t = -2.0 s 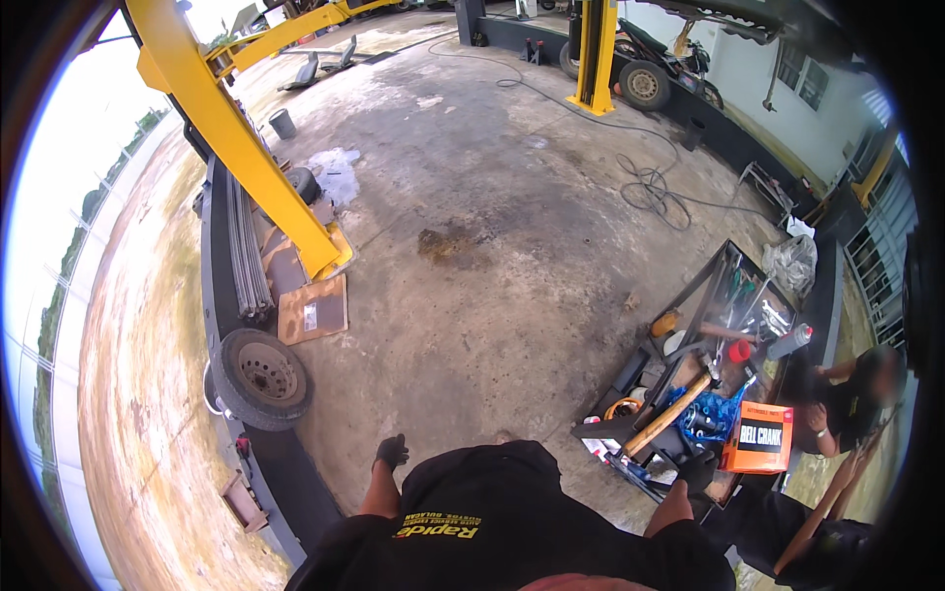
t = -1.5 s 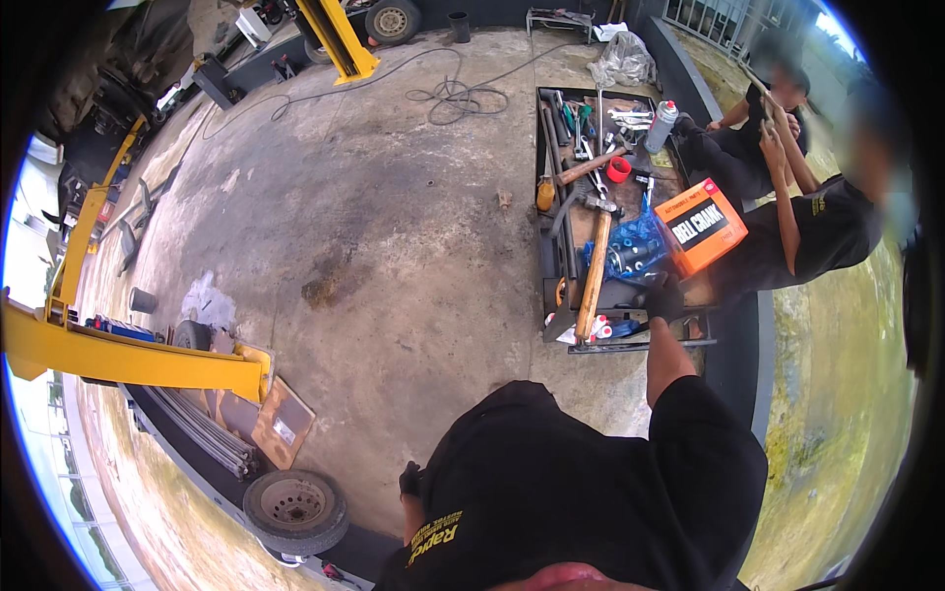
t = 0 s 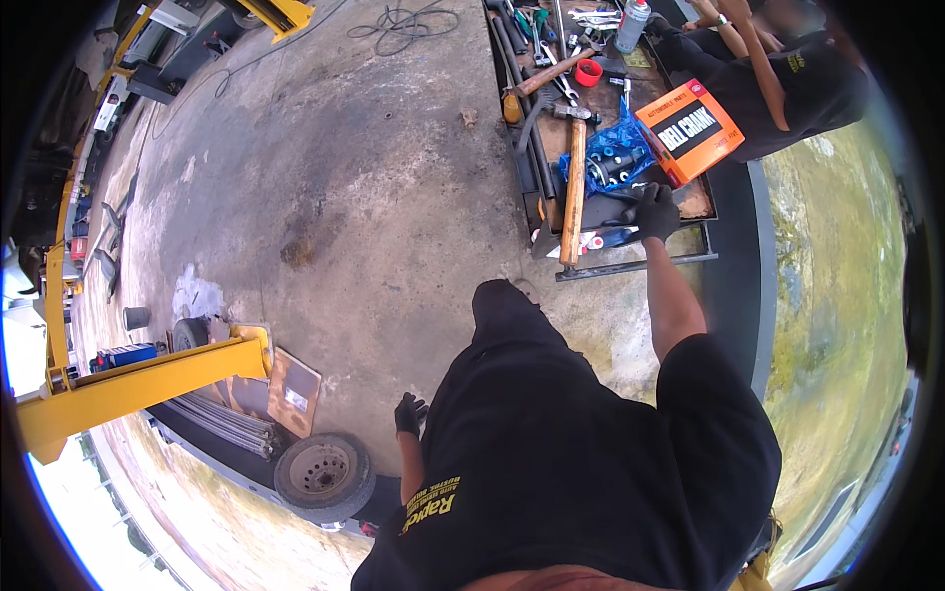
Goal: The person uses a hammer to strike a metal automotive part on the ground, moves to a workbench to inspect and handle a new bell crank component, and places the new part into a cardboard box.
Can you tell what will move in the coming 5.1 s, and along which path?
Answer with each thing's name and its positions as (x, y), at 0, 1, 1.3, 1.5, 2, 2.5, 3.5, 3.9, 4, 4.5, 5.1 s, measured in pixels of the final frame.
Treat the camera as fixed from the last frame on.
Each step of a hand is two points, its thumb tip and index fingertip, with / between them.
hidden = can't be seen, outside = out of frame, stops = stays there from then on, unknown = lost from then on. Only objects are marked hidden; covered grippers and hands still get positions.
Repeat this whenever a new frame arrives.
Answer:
rusty bell crank housing with shaft: (470, 118) (470, 118) (470, 118) (470, 118) (470, 118) (459, 123) (415, 133) (427, 120) (437, 118) (513, 134) (547, 137)
small metal nut: hidden (439, 125) (439, 125) (439, 125) hidden hidden hidden hidden (492, 114) (590, 149) (607, 128)
left hand: (406, 394)/(413, 395) (380, 183)/(382, 189) (375, 152)/(379, 153) (380, 147)/(378, 145) (385, 135)/(383, 129) (415, 146)/(416, 149) (418, 158)/(422, 136) (429, 144)/(439, 117) (440, 143)/(450, 114) (514, 157)/(526, 123) (534, 162)/(543, 128)
right hand: (647, 181)/(652, 191) (490, 101)/(497, 114) (431, 133)/(437, 131) (437, 137)/(444, 132) (464, 143)/(466, 141) (455, 131)/(463, 137) (434, 135)/(442, 133) (450, 131)/(463, 126) (468, 135)/(483, 129) (557, 169)/(586, 160) (581, 148)/(592, 143)

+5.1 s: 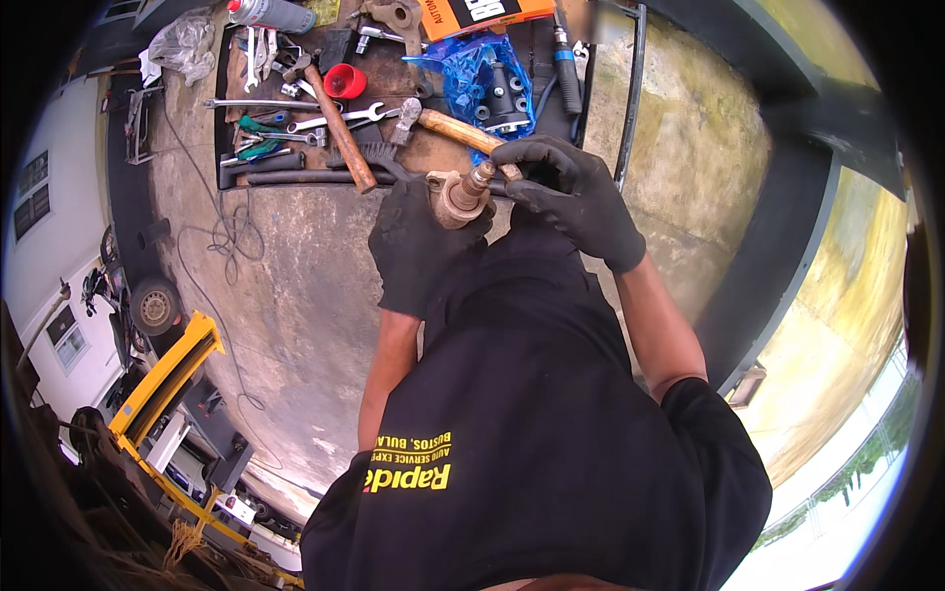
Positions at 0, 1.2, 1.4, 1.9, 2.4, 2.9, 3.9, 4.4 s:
rusty bell crank housing with shaft: (458, 198) (463, 183) (464, 180) (473, 162) (466, 160) (473, 157) stops
small metal nut: (511, 171) (512, 155) (510, 160) (511, 152) (512, 148) (513, 144) (509, 152) (518, 150)
left hand: (487, 222)/(439, 190) (474, 209)/(436, 173) (472, 201)/(438, 168) (476, 175)/(451, 145) (472, 178)/(446, 146) (475, 175)/(449, 142) stops
right hand: (510, 193)/(498, 160) (505, 167)/(530, 155) (511, 151)/(530, 154) (517, 164)/(514, 144) (508, 165)/(498, 145) (510, 157)/(530, 145) (509, 155)/(528, 151) (517, 165)/(520, 143)

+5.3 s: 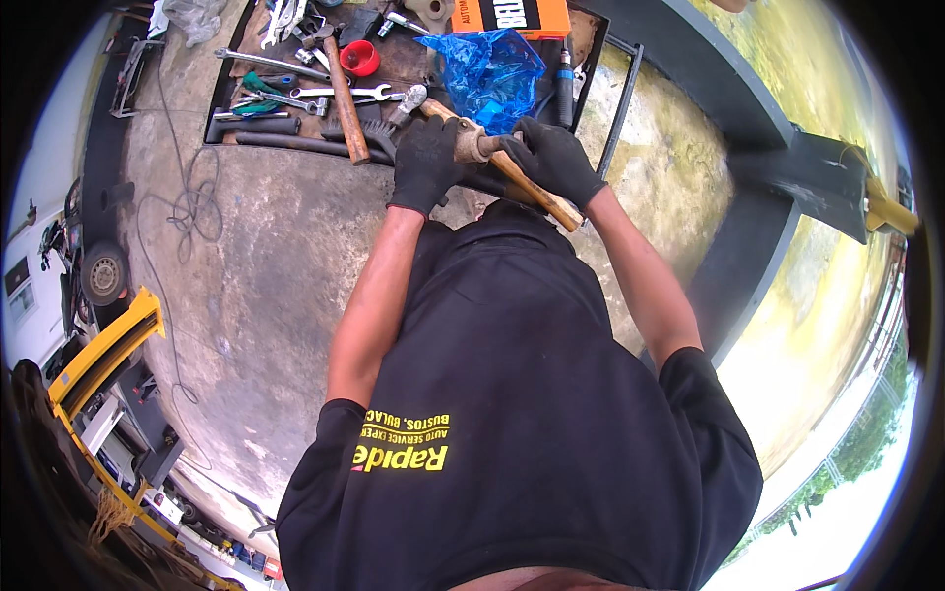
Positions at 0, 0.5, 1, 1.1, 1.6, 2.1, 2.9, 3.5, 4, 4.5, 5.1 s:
rusty bell crank housing with shaft: (472, 145) (485, 160) (540, 86) (530, 91) (488, 96) (497, 112) (516, 93) (499, 96) (486, 98) hidden hidden
blue plastic bag: (487, 74) (487, 74) (510, 79) (504, 87) (479, 99) (505, 101) (537, 98) (527, 99) stops
small metal nut: hidden hidden hidden hidden hidden (524, 136) hidden hidden (491, 92) hidden hidden
left hand: (468, 164)/(459, 126) (459, 126)/(439, 112) (496, 106)/(486, 118) (493, 123)/(487, 135) (453, 136)/(452, 149) (479, 125)/(480, 112) (510, 107)/(510, 96) (496, 111)/(496, 93) (447, 68)/(460, 63) (460, 37)/(485, 50) (463, 71)/(469, 68)
right hand: (505, 148)/(519, 141) (526, 160)/(524, 166) (571, 104)/(565, 129) (558, 104)/(552, 128) (510, 108)/(500, 115) (508, 146)/(513, 146) (518, 96)/(538, 101) (499, 100)/(491, 85) (480, 109)/(482, 85) (466, 102)/(469, 78) (474, 99)/(475, 63)

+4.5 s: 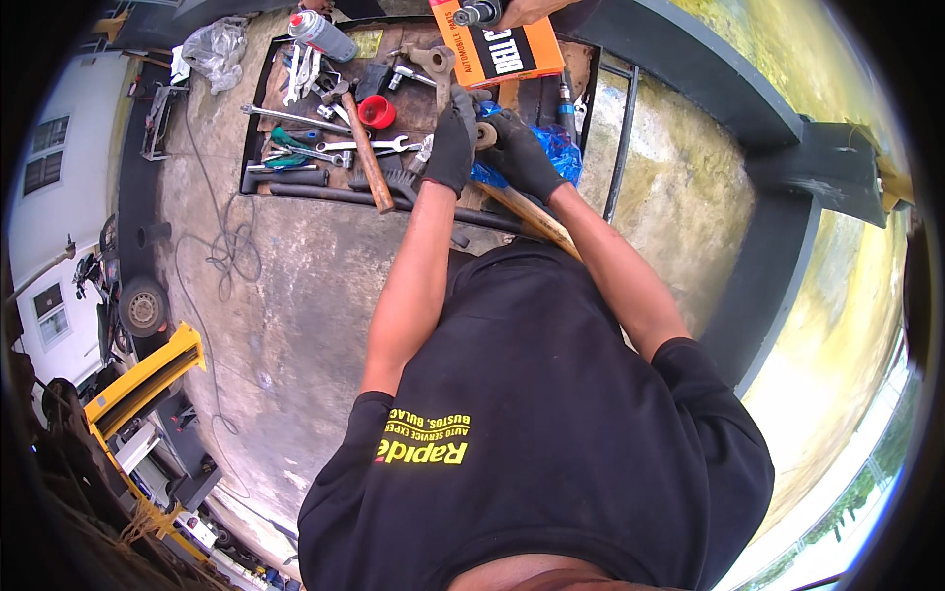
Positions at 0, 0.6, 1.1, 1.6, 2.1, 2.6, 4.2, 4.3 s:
rusty bell crank housing with shaft: hidden hidden hidden hidden hidden (536, 184) (517, 144) (516, 144)
round brown bushing: (484, 136) (484, 135) (481, 133) (474, 135) (513, 138) (544, 118) hidden hidden
left hand: (464, 89)/(490, 97) (471, 121)/(476, 116) (471, 121)/(477, 121) (466, 125)/(468, 121) (505, 153)/(494, 122) (532, 188)/(546, 182) (532, 146)/(527, 135) (532, 146)/(527, 135)
right hand: (478, 148)/(479, 126) (483, 147)/(481, 112) (489, 132)/(477, 127) (483, 131)/(474, 124) (528, 135)/(510, 130) (561, 113)/(561, 104) (546, 159)/(550, 141) (546, 158)/(550, 141)

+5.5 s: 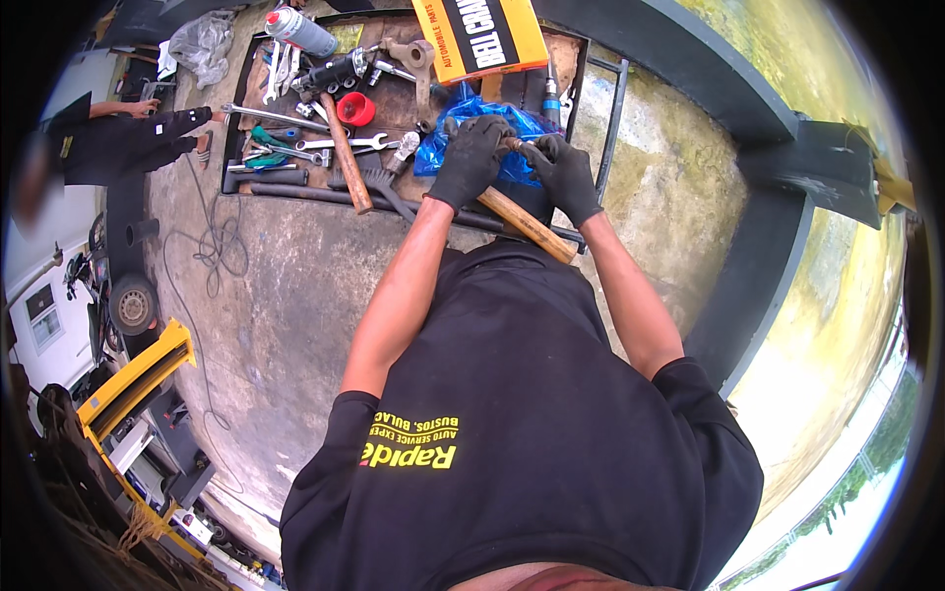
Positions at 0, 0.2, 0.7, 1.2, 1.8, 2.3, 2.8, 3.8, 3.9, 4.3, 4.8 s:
blue plastic bag: (490, 140) (490, 140) (490, 140) (490, 140) (490, 140) (498, 141) (469, 134) (461, 126) (459, 124) (488, 140) (650, 214)
orange bell crank cardboard box: (481, 33) (481, 33) (481, 33) (481, 33) (481, 33) (481, 33) (481, 33) (481, 33) (481, 33) (463, 22) (528, 22)
left hand: (511, 145)/(510, 133) (513, 147)/(511, 135) (508, 145)/(506, 130) (508, 148)/(510, 137) (501, 149)/(508, 137) (478, 143)/(477, 125) (444, 155)/(443, 138) (453, 81)/(440, 63) (453, 43)/(438, 23) (415, 2)/outside (505, 47)/(492, 18)
right hand: (525, 149)/(533, 152) (529, 141)/(538, 158) (521, 158)/(539, 149) (514, 154)/(535, 158) (540, 188)/(543, 180) (540, 164)/(542, 144) (495, 165)/(498, 138) (476, 143)/(470, 110) (474, 141)/(468, 106) (482, 152)/(491, 129) (662, 213)/(640, 191)

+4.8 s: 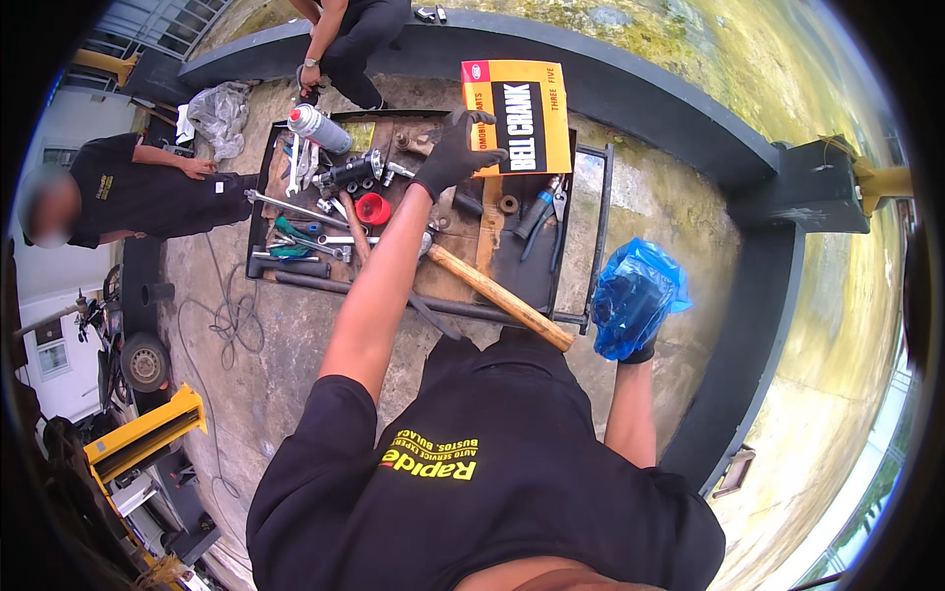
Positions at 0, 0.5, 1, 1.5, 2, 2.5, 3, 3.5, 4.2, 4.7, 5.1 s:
blue plastic bag: (635, 297) (617, 295) (597, 246) (586, 266) (551, 257) (493, 250) (523, 247) (554, 257) (581, 246) (513, 286) (526, 258)
orange bell crank cardboard box: (515, 118) (519, 129) (472, 260) (468, 268) (468, 285) (443, 285) (458, 289) (473, 285) (465, 292) (443, 299) (455, 278)
left hand: (497, 147)/(483, 118) (503, 173)/(457, 136) (462, 297)/(392, 237) (400, 272)/(426, 263) (500, 311)/(440, 231) (405, 293)/(375, 248) (375, 314)/(369, 272) (459, 310)/(457, 267) (500, 285)/(472, 202) (476, 250)/(462, 210) (453, 250)/(420, 189)
right hand: (650, 285)/(629, 268) (633, 269)/(610, 258) (611, 221)/(577, 200) (611, 238)/(570, 221) (517, 238)/(514, 205) (517, 218)/(479, 210) (537, 211)/(496, 207) (574, 226)/(542, 211) (611, 223)/(572, 194) (580, 255)/(522, 228) (586, 238)/(542, 211)

